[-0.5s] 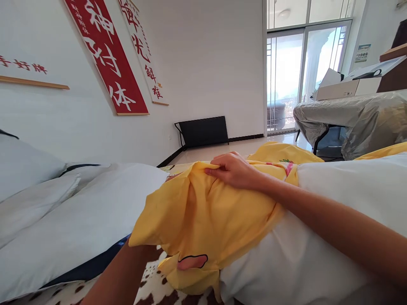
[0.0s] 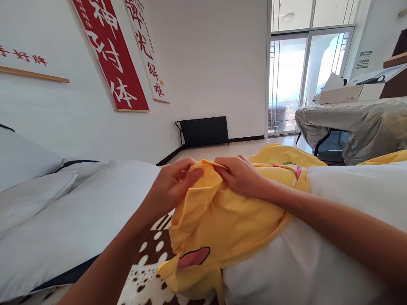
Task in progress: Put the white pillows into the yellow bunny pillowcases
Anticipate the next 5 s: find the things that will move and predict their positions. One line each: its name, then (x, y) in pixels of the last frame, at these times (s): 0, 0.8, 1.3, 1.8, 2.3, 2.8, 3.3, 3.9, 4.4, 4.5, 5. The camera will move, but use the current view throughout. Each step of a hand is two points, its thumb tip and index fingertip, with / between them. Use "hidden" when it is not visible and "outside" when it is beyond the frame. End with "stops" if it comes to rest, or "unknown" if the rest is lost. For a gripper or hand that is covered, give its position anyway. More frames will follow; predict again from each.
yellow bunny pillowcase: (229, 222) (229, 241) (250, 254) (256, 245) (265, 255) (277, 254) (237, 218) (262, 230) (253, 218) (256, 217) (269, 221)
white pillow: (331, 237) (310, 211) (317, 208) (323, 206) (322, 205) (324, 200) (326, 201) (329, 203) (333, 204) stops
left hand: (206, 172)/(198, 180) (220, 192)/(218, 195) (237, 226)/(227, 241) (240, 224)/(238, 235) (253, 235)/(253, 230) (263, 234)/(249, 231) (289, 224)/(283, 227) (261, 195)/(262, 190) (249, 180)/(247, 186) (250, 177)/(244, 183) (257, 193)/(253, 195)
right hand: (214, 168)/(220, 176) (283, 255)/(267, 231) (276, 226)/(257, 219) (269, 205)/(251, 201) (269, 203)/(250, 199) (270, 195)/(250, 193) unknown

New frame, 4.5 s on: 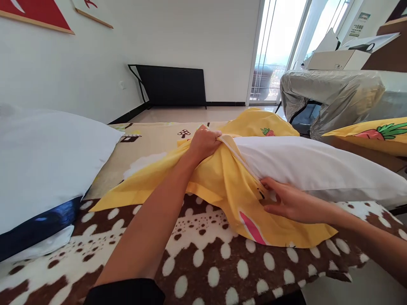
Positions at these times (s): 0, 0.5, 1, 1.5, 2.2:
yellow bunny pillowcase: (226, 182) (239, 186) (225, 183) (240, 141) (237, 162)
white pillow: (308, 168) (308, 168) (308, 168) (323, 102) (270, 135)
left hand: (223, 141)/(216, 147) (229, 158)/(224, 160) (178, 163)/(183, 175) (195, 140)/(193, 136) (196, 172)/(198, 183)
right hand: (266, 204)/(261, 191) (260, 157)/(262, 159) (258, 163)/(259, 167) (292, 109)/(307, 126) (199, 174)/(205, 177)

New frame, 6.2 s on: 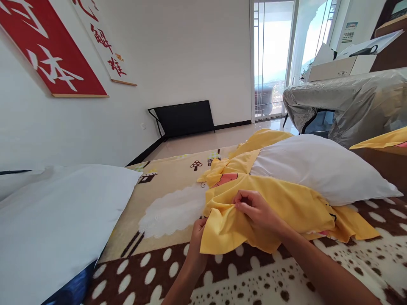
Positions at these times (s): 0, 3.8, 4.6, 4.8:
yellow bunny pillowcase: (280, 202) (256, 206) stops
right hand: (236, 205)/(239, 209) (198, 209)/(202, 211) (191, 218)/(193, 221) (193, 207)/(194, 211)

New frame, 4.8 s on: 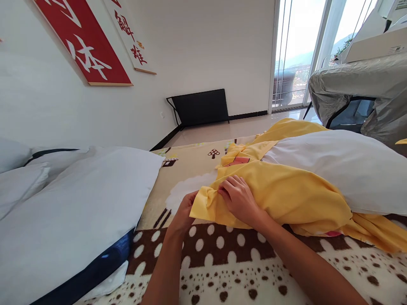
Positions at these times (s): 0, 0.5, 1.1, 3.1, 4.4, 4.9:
yellow bunny pillowcase: (283, 195) (285, 194) (286, 195) (288, 194) (250, 223) (254, 212)
right hand: (219, 189)/(220, 194) (223, 195)/(224, 199) (222, 195)/(224, 199) (230, 190)/(232, 193) (211, 181)/(211, 184) (252, 165)/(256, 163)

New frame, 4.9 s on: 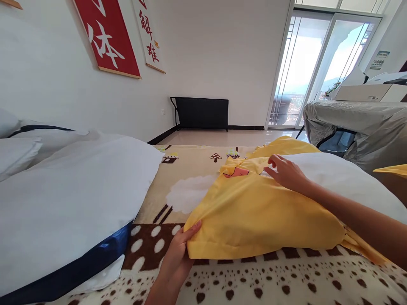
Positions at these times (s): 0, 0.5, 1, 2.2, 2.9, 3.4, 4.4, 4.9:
yellow bunny pillowcase: (264, 212) (239, 216) (255, 213) (262, 212) (265, 212) (271, 197) (244, 196) (249, 198)
white pillow: (331, 178) (331, 178) (331, 178) (329, 195) (331, 195) (331, 194) (316, 199) (318, 199)
left hand: (203, 223)/(204, 215) (175, 211)/(179, 204) unknown
right hand: (265, 169)/(268, 169) (309, 255)/(297, 244) (315, 213)/(308, 216) (296, 190)/(290, 188) (296, 193)/(283, 192) (304, 203)/(295, 202) (268, 181)/(264, 182) (275, 175)/(272, 182)

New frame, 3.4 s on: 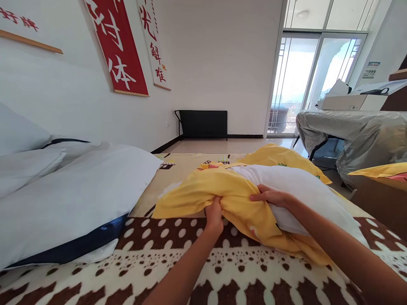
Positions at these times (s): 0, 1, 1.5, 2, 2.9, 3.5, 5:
yellow bunny pillowcase: (229, 193) (215, 195) (218, 196) (217, 200) (221, 166) (236, 179) (220, 190)
white pillow: (299, 195) (282, 195) (289, 197) (282, 199) (298, 177) (317, 206) (250, 209)
right hand: (251, 197)/(250, 197) (236, 182)/(235, 184) (240, 177)/(239, 183) (241, 183)/(245, 180) (251, 202)/(261, 213) (268, 242)/(273, 253) (226, 143)/(235, 150)

